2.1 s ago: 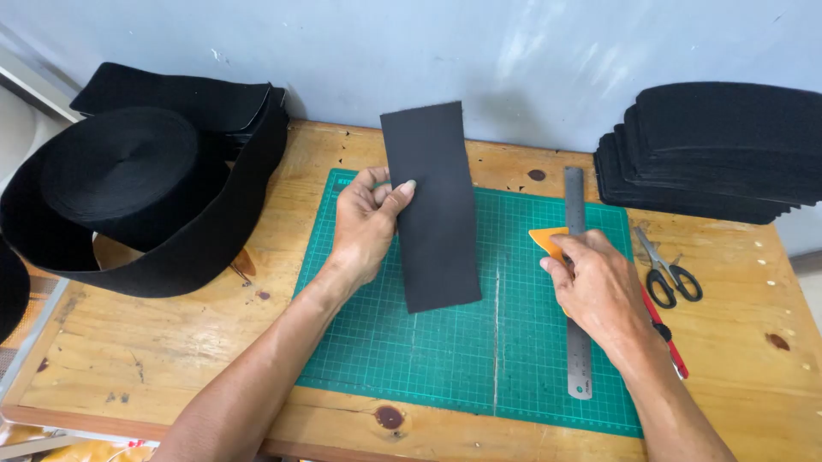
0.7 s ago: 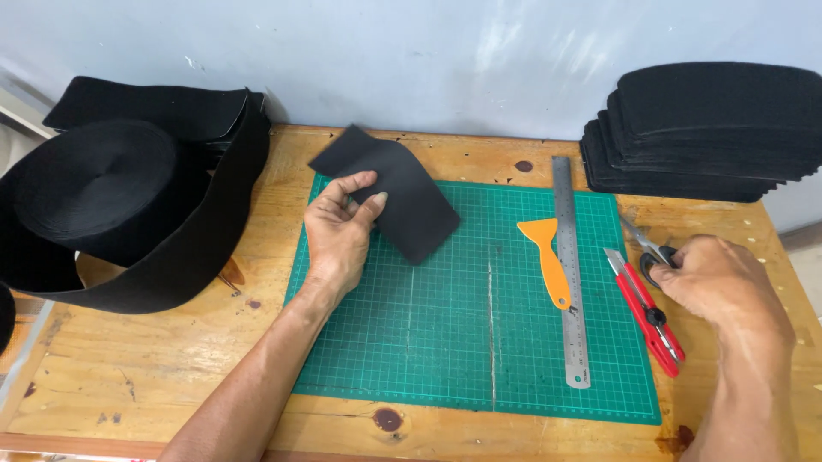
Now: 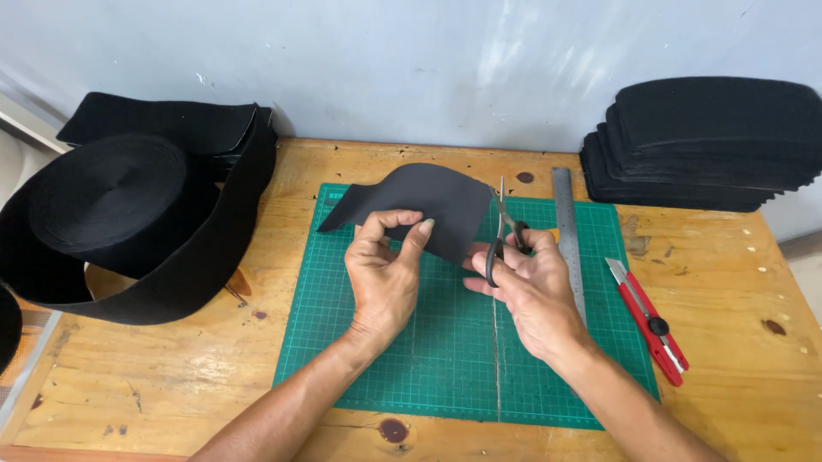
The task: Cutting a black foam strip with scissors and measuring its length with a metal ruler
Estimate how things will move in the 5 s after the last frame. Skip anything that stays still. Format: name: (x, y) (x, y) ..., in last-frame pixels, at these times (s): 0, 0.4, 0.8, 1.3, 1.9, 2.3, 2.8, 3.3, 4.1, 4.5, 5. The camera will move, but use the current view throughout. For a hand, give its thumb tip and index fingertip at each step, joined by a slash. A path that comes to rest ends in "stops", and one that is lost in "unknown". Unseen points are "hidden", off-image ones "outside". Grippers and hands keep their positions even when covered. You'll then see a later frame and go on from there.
black foam strip: (414, 199) (404, 214) (401, 169) (408, 150) (414, 158) (412, 159) (413, 159) (415, 161) (416, 166) (418, 169) (420, 172)
black-handled scissors: (503, 228) (495, 197) (516, 198) (496, 239) (489, 235) (487, 234) (489, 236) (491, 234) stops
left hand: (426, 222)/(419, 215) (466, 238)/(459, 213) (456, 182)/(438, 150) (460, 173)/(443, 143) (470, 183)/(452, 155) (468, 182)/(451, 156) (471, 185)/(453, 159) (471, 186)/(453, 160) (478, 193)/(460, 163) (480, 197)/(459, 163) (482, 202)/(463, 168)
right hand: (478, 255)/(507, 238) (473, 227)/(501, 202) (503, 219)/(497, 224) (497, 259)/(483, 277) (486, 257)/(481, 277) (475, 265)/(486, 281) (482, 263)/(484, 280) (487, 257)/(488, 281) (479, 262)/(487, 277) (485, 247)/(473, 267) (485, 247)/(475, 265)

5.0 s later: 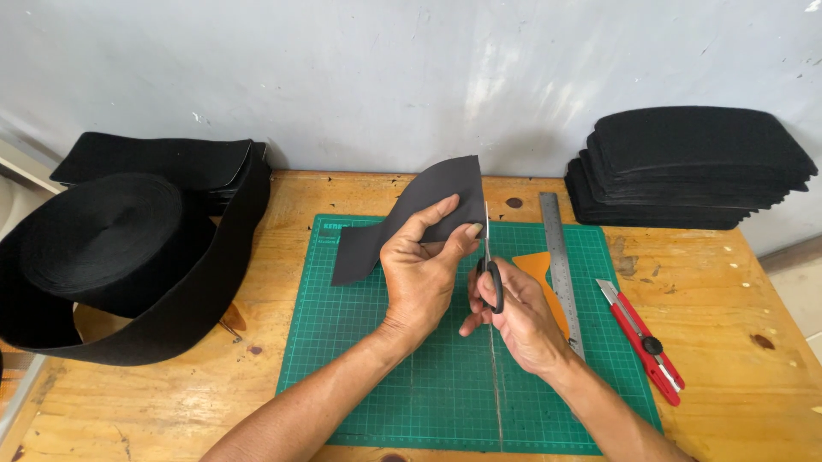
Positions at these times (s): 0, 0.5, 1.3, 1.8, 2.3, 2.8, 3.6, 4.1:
black foam strip: (412, 203) (404, 187) (402, 221) (412, 259) (407, 298) (385, 284) stops
black-handled scissors: (488, 257) (487, 260) (530, 237) (536, 235) (505, 248) (500, 265) (478, 284) (479, 284)
left hand: (474, 230)/(454, 198) (461, 214)/(436, 178) (464, 227)/(455, 198) (495, 253)/(469, 239) (475, 270)/(469, 244) (440, 242)/(426, 226) (443, 242)/(425, 230) (447, 247)/(433, 234)
right hand: (478, 273)/(470, 291) (482, 276)/(473, 298) (506, 250)/(502, 244) (510, 256)/(540, 243) (481, 276)/(508, 258) (495, 287)/(491, 299) (475, 307)/(484, 326) (476, 307)/(493, 325)

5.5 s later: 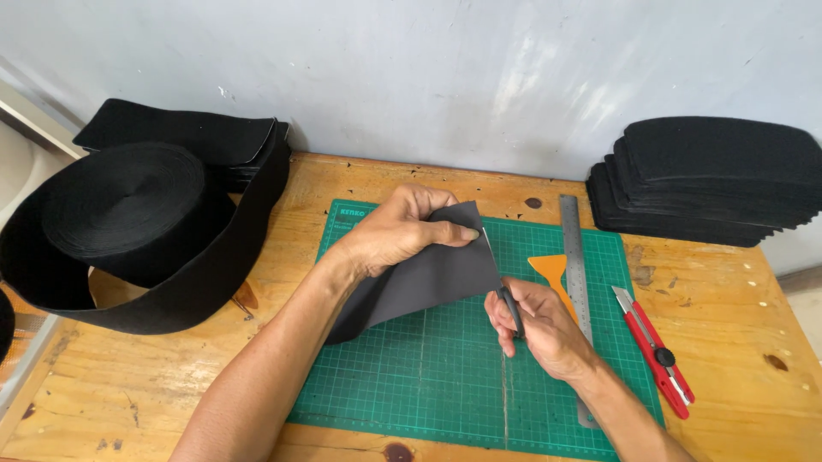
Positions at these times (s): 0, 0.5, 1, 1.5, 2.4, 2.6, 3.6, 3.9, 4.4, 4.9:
black foam strip: (411, 282) (413, 283) (418, 287) (421, 289) (422, 292) (422, 293) (422, 294) (423, 295) (421, 294) (395, 290)
black-handled scissors: (501, 282) (503, 281) (505, 283) (505, 281) (505, 279) (503, 278) (503, 278) (504, 278) (528, 254) (606, 230)
left hand: (473, 236)/(457, 240) (474, 224)/(462, 239) (479, 232)/(444, 240) (481, 235)/(471, 251) (483, 235)/(482, 251) (483, 234)/(484, 249) (481, 236)/(480, 250) (481, 240)/(482, 254) (475, 238)/(475, 250) (457, 256)/(458, 236)
right hand: (495, 303)/(513, 324) (496, 303)/(498, 322) (497, 305)/(508, 325) (497, 305)/(504, 324) (496, 305)/(498, 320) (493, 306)/(497, 321) (493, 299)/(497, 318) (490, 304)/(495, 316) (519, 272)/(511, 294) (580, 249)/(571, 231)

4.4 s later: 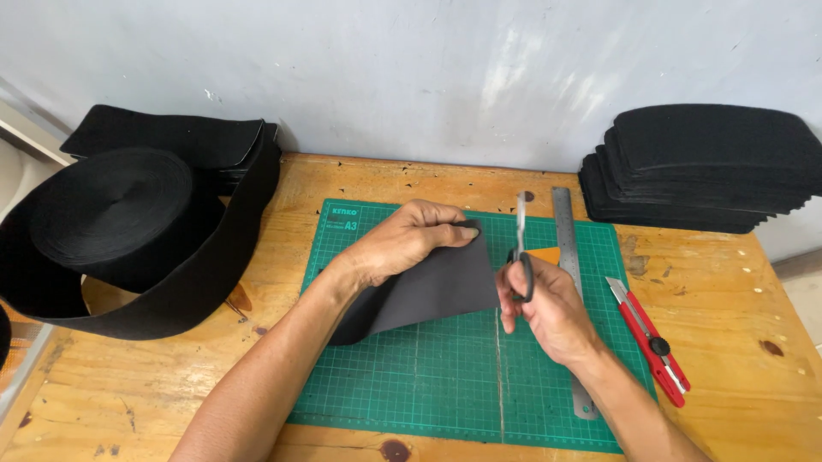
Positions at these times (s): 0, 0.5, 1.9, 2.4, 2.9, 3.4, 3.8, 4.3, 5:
black foam strip: (414, 291) (388, 289) (456, 220) (416, 174) (416, 170) (421, 174) (425, 176) (432, 183) (434, 177)
black-handled scissors: (520, 249) (596, 222) (517, 245) (512, 261) (500, 268) stops
left hand: (466, 234)/(467, 246) (449, 252)/(450, 233) (495, 250)/(477, 238) (457, 199)/(426, 174) (455, 198)/(428, 171) (461, 203)/(433, 175) (463, 207)/(437, 178) (470, 222)/(442, 182) (470, 230)/(451, 188)
right hand: (511, 267)/(504, 289) (570, 242)/(561, 225) (498, 270)/(521, 257) (506, 282)/(498, 301) (491, 291)/(493, 312) (493, 292)/(498, 310) (493, 296)/(500, 311) (489, 293)/(495, 315) (485, 294)/(493, 316)

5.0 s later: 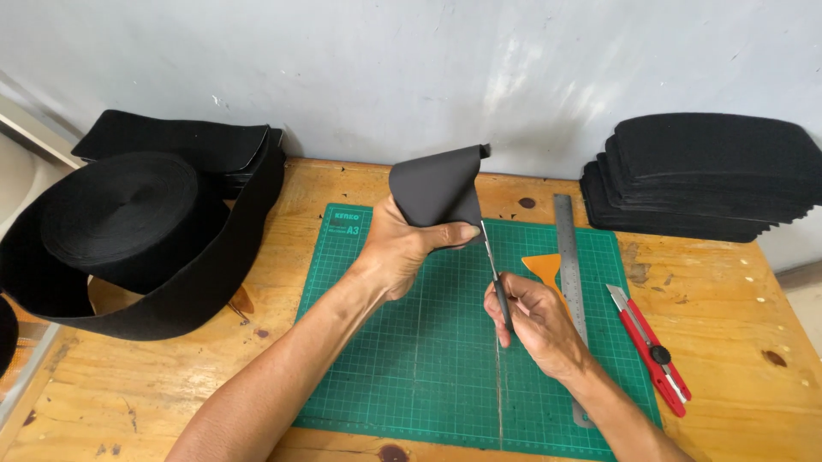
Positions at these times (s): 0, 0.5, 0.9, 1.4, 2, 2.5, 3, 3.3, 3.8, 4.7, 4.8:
black foam strip: (434, 184) (433, 182) (434, 177) (435, 182) (438, 180) (434, 180) (433, 181) (433, 181) (437, 184) (465, 210) (468, 218)
black-handled scissors: (496, 276) (498, 277) (498, 278) (498, 277) (502, 277) (503, 274) (502, 273) (500, 274) (500, 272) (546, 251) (544, 251)
left hand: (470, 236)/(451, 194) (480, 232)/(458, 213) (485, 233)/(462, 224) (486, 234)/(467, 228) (486, 234)/(469, 227) (481, 233)/(459, 204) (483, 232)/(460, 203) (480, 233)/(460, 204) (483, 238)/(463, 205) (505, 261)/(484, 231) (514, 264)/(491, 232)
right hand: (484, 300)/(493, 321) (494, 302)/(491, 321) (493, 302)/(490, 321) (495, 297)/(507, 324) (496, 302)/(490, 321) (493, 297)/(495, 315) (492, 297)/(496, 317) (486, 299)/(494, 320) (487, 294)/(494, 315) (513, 274)/(526, 263) (511, 274)/(525, 263)

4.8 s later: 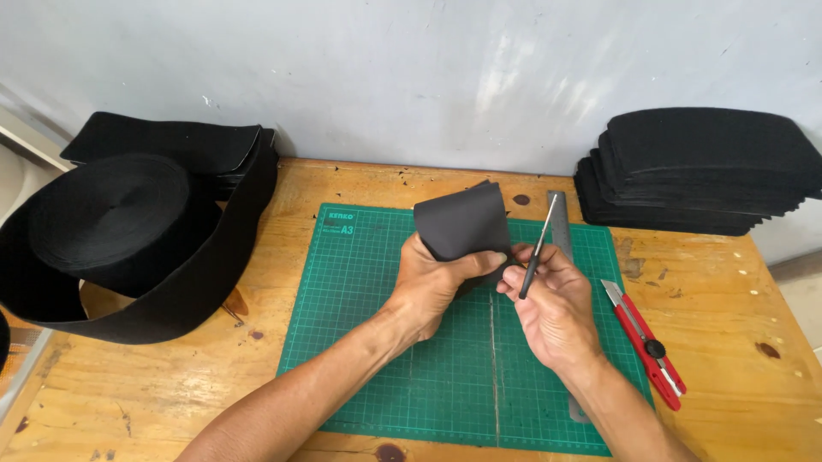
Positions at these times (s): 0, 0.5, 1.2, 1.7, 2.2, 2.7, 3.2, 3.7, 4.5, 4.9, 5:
black foam strip: (462, 216) (451, 215) (427, 192) (427, 193) (432, 198) (434, 192) (442, 199) (446, 206) (426, 194) (431, 194) (433, 194)
black-handled scissors: (538, 248) (531, 256) (500, 272) (498, 272) (499, 271) (503, 270) (504, 267) (505, 264) (497, 273) (498, 271) (502, 269)
left hand: (509, 261)/(485, 230) (489, 247)/(468, 218) (467, 216)/(446, 197) (466, 215)/(445, 197) (472, 226)/(451, 205) (479, 235)/(457, 208) (486, 242)/(464, 210) (487, 246)/(466, 211) (467, 224)/(445, 199) (474, 229)/(450, 203) (479, 235)/(455, 207)
right hand: (506, 272)/(520, 260) (501, 280)/(517, 268) (493, 295)/(497, 313) (489, 299)/(494, 315) (487, 297)/(493, 313) (490, 293)/(496, 312) (489, 286)/(500, 310) (492, 285)/(499, 311) (486, 297)/(498, 318) (487, 291)/(497, 316) (490, 288)/(500, 315)

